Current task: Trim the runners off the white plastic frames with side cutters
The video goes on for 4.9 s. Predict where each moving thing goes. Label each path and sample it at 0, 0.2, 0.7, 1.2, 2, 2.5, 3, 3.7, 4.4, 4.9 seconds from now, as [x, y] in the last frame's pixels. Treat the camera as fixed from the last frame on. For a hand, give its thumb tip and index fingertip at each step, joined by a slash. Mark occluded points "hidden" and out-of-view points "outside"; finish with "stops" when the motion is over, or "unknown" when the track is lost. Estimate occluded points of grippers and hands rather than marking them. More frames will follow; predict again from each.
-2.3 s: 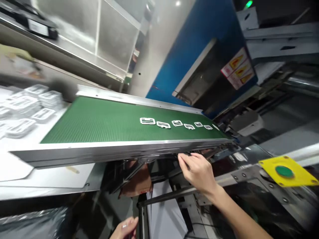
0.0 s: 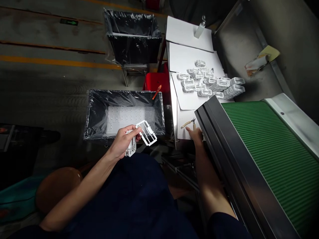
stack of white plastic frames: [131, 146] [133, 146] [135, 145] [138, 145] [132, 145] [140, 141] [145, 141] [144, 143] [147, 143] [147, 137]
white plastic frame: [147, 133] [149, 133] [151, 135] [154, 139] [153, 136] [153, 137] [155, 138] [154, 140] [158, 138] [160, 136]
left hand: [143, 128]/[142, 133] [145, 129]/[144, 133] [148, 128]/[146, 135] [154, 130]/[150, 137] [150, 139]/[147, 142] [152, 146]/[149, 147] [156, 148]/[150, 148] [155, 150]/[150, 150] [158, 148]/[153, 149] [157, 140]/[157, 136]
right hand: [186, 126]/[194, 125] [184, 122]/[194, 124] [146, 149]/[151, 137] [154, 145]/[152, 136] [155, 145]/[160, 130] [157, 145]/[159, 130] [157, 144]/[159, 131] [156, 146]/[159, 133] [161, 145]/[162, 132] [163, 143]/[165, 131]

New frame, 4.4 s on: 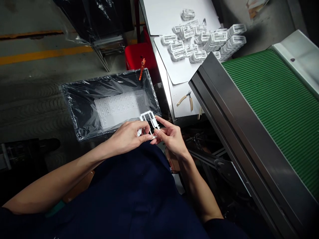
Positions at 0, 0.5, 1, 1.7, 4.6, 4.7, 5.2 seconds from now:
side cutters with tan handles: [187, 99] [187, 99] [187, 99] [187, 99] [190, 172] [187, 170] [179, 163]
stack of white plastic frames: [139, 132] [138, 126] [140, 124] [138, 129] [169, 140] [166, 141] [162, 141]
white plastic frame: [150, 124] [152, 121] [152, 118] [155, 120] [166, 160] [162, 158] [157, 158]
left hand: [152, 135]/[148, 137] [149, 126]/[148, 122] [151, 124]/[151, 119] [150, 116]/[145, 102] [179, 151]/[169, 152] [170, 149]/[164, 150] [170, 149]/[163, 149]
right hand: [154, 130]/[154, 116] [156, 128]/[158, 113] [153, 127]/[158, 113] [157, 125]/[156, 130] [181, 182]/[183, 168] [182, 178]/[183, 163] [180, 173]/[178, 159]

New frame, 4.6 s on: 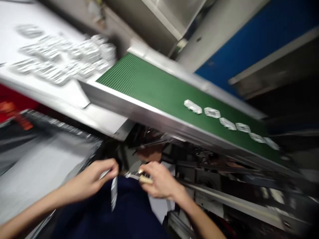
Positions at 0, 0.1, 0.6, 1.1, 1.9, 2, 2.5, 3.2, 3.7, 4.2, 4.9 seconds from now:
side cutters with tan handles: [140, 177] [135, 178] [121, 183] [122, 184] [121, 172] [121, 172] [123, 168] [125, 171] [125, 170] [127, 160] [128, 163]
stack of white plastic frames: [105, 174] [106, 175] [103, 178] [107, 179] [93, 191] [93, 191] [94, 188] [100, 189] [99, 189] [104, 182] [106, 180]
white plastic frame: [114, 193] [112, 194] [108, 199] [111, 201] [108, 192] [107, 192] [109, 182] [104, 184] [103, 184] [106, 176] [107, 174]
left hand: [120, 173]/[114, 182] [115, 177]/[111, 183] [114, 177]/[111, 182] [119, 178]/[115, 183] [113, 170]/[114, 173] [112, 166]/[111, 172] [105, 159]/[115, 163] [107, 160]/[118, 166] [106, 161]/[118, 166] [104, 154]/[118, 157] [105, 154]/[117, 155]
right hand: [145, 187]/[140, 175] [144, 182]/[138, 171] [139, 183]/[132, 173] [139, 177]/[141, 177] [115, 187]/[120, 179] [113, 187]/[119, 179] [117, 178]/[123, 171] [135, 171]/[132, 165] [135, 169]/[134, 166] [129, 162]/[134, 165] [128, 168]/[132, 169]

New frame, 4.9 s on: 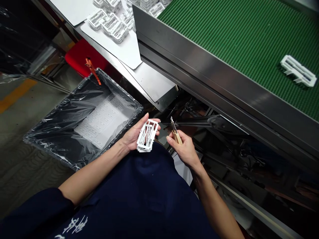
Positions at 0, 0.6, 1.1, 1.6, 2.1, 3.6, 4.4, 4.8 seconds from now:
side cutters with tan handles: [175, 131] [171, 134] [171, 135] [170, 134] [171, 133] [177, 129] [166, 126] outside
stack of white plastic frames: [146, 139] [144, 137] [140, 135] [139, 134] [139, 133] [137, 135] [144, 124] [142, 142]
white plastic frame: [148, 135] [147, 132] [145, 129] [145, 128] [145, 128] [147, 127] [148, 124] hidden
left hand: [149, 116]/[159, 121] [144, 113]/[155, 115] [138, 108]/[149, 109] [136, 109]/[147, 109] [136, 107]/[146, 107] [135, 107]/[146, 109] [148, 110]/[148, 107] [151, 129]/[150, 126]
right hand: [167, 137]/[170, 140] [160, 145]/[163, 141] [155, 146]/[159, 141] [154, 144]/[158, 139] [155, 143]/[159, 138] [162, 133]/[165, 130] [151, 130]/[155, 130] [301, 83]/[303, 88]

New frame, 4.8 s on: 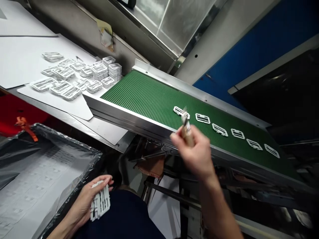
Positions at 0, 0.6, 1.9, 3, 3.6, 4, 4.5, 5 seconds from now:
side cutters with tan handles: [187, 129] [179, 116] [142, 166] [139, 163] [136, 170] [136, 169] [134, 172] [125, 187]
stack of white plastic frames: [100, 201] [93, 202] [90, 210] [89, 214] [92, 212] [93, 211] [81, 203] [98, 197]
white plastic frame: [181, 112] [163, 122] [113, 182] [116, 196] [114, 189] [117, 188] [117, 196] [110, 214]
left hand: [111, 180]/[110, 176] [108, 171]/[114, 171] [105, 177]/[106, 180] [112, 180]/[116, 179] [112, 184]/[112, 181] [113, 179]/[112, 181] [112, 180]/[109, 185] [115, 194]/[116, 199]
right hand: [172, 135]/[176, 136] [166, 133]/[171, 122] [131, 179]/[134, 174] [128, 181]/[132, 172] [124, 186]/[128, 179] [124, 184]/[128, 178] [124, 187]/[128, 182] [117, 204]/[119, 197]

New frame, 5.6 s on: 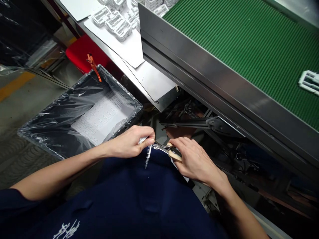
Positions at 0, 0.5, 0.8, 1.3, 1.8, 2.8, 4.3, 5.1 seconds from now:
side cutters with tan handles: [168, 151] [168, 150] [173, 146] [177, 141] [173, 142] [176, 133] [179, 131] [165, 115]
stack of white plastic frames: [143, 140] [144, 142] [143, 140] [136, 139] [136, 154] [142, 152] [144, 148] [141, 141]
white plastic frame: [148, 157] [148, 157] [147, 156] [153, 154] [151, 152] [151, 152] [152, 147] [149, 138]
left hand: [154, 141]/[149, 145] [155, 142]/[150, 147] [156, 140]/[151, 145] [154, 131]/[159, 124] [160, 146]/[167, 141] [158, 140]/[158, 142] [160, 133]/[162, 137] [150, 119]/[158, 127]
right hand: [176, 157]/[169, 148] [182, 152]/[178, 151] [178, 151]/[181, 153] [161, 148]/[167, 146] [160, 148]/[165, 147] [168, 140]/[164, 142] [173, 136]/[177, 139] [157, 125]/[160, 123]

